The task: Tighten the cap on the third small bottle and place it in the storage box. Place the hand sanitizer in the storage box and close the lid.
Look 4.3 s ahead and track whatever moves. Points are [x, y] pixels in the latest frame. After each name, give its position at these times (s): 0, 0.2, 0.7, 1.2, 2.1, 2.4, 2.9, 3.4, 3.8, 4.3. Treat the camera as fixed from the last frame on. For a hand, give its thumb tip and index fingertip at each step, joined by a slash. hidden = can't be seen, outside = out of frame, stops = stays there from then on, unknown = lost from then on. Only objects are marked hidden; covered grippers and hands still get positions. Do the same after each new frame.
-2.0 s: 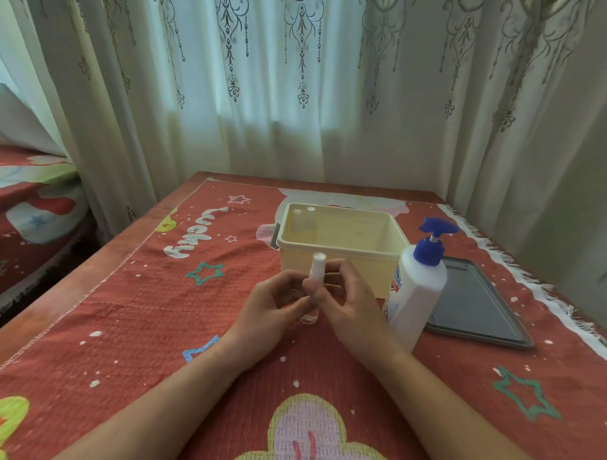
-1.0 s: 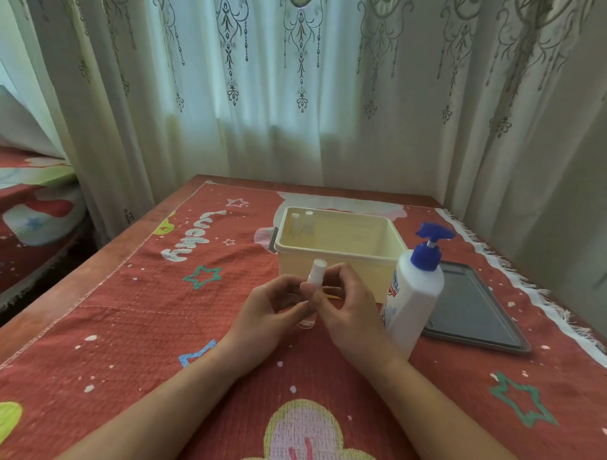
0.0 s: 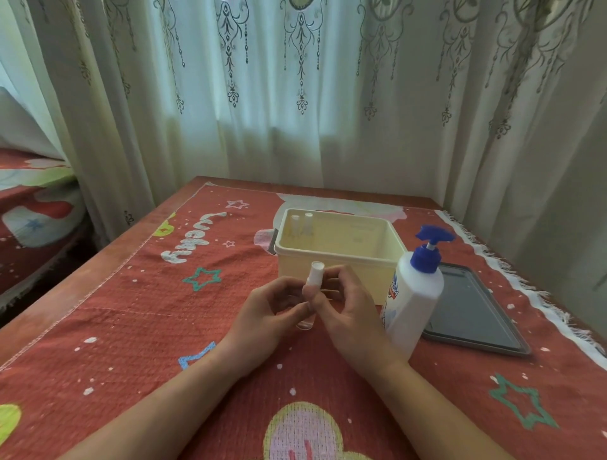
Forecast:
small clear bottle with white cap: [310, 295] [310, 295] [310, 295] [312, 296] [312, 294] [304, 287] [324, 202] [323, 211] [322, 218] [321, 225]
left hand: [316, 302]/[319, 286] [315, 303]/[318, 285] [316, 304]/[320, 286] [317, 304]/[318, 288] [321, 303]/[318, 289] [318, 301]/[313, 279] [285, 283]/[288, 277] [286, 286]/[291, 281] [285, 289]/[290, 283] [308, 308]/[316, 297]
right hand: [306, 285]/[311, 278] [309, 285]/[307, 277] [307, 287]/[308, 279] [307, 284]/[313, 279] [304, 281]/[312, 283] [302, 276]/[306, 278] [325, 202]/[324, 210] [322, 222]/[327, 227] [303, 198]/[305, 206] [320, 292]/[315, 294]

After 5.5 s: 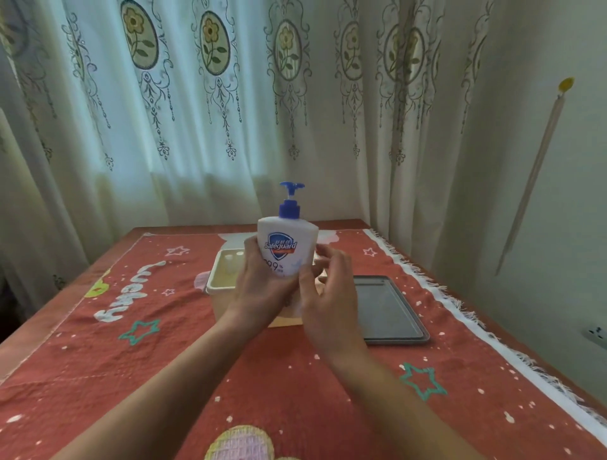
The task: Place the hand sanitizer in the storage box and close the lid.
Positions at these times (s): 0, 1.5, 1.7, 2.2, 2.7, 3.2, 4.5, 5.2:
white hand sanitizer bottle with blue pump: [286, 254] [266, 279] [267, 283] [272, 280] [272, 280] [272, 280] hidden hidden
gray plastic box lid: [381, 309] [381, 309] [381, 309] [381, 309] [370, 307] [342, 188] [266, 263] [265, 260]
left hand: [320, 272]/[277, 243] [214, 261]/[212, 248] [216, 262]/[213, 248] [234, 247]/[239, 231] [243, 267]/[249, 249] [226, 225]/[226, 216] [216, 257]/[211, 278] [236, 270]/[225, 271]
right hand: [302, 263]/[312, 245] [236, 269]/[240, 277] [236, 280]/[243, 289] [343, 285]/[348, 282] [369, 333]/[363, 325] [374, 154]/[382, 154] [305, 259]/[315, 270] [306, 258]/[303, 268]

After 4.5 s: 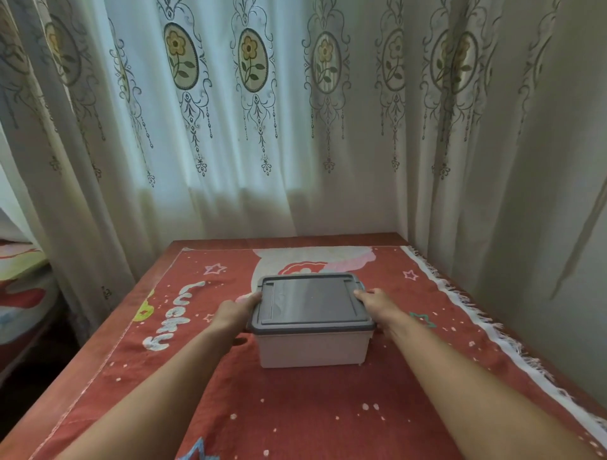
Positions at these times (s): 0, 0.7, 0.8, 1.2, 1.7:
left hand: [261, 292]/[255, 312] [281, 309]/[269, 308] [292, 300]/[265, 298] [291, 302]/[260, 291] [289, 303]/[259, 291]

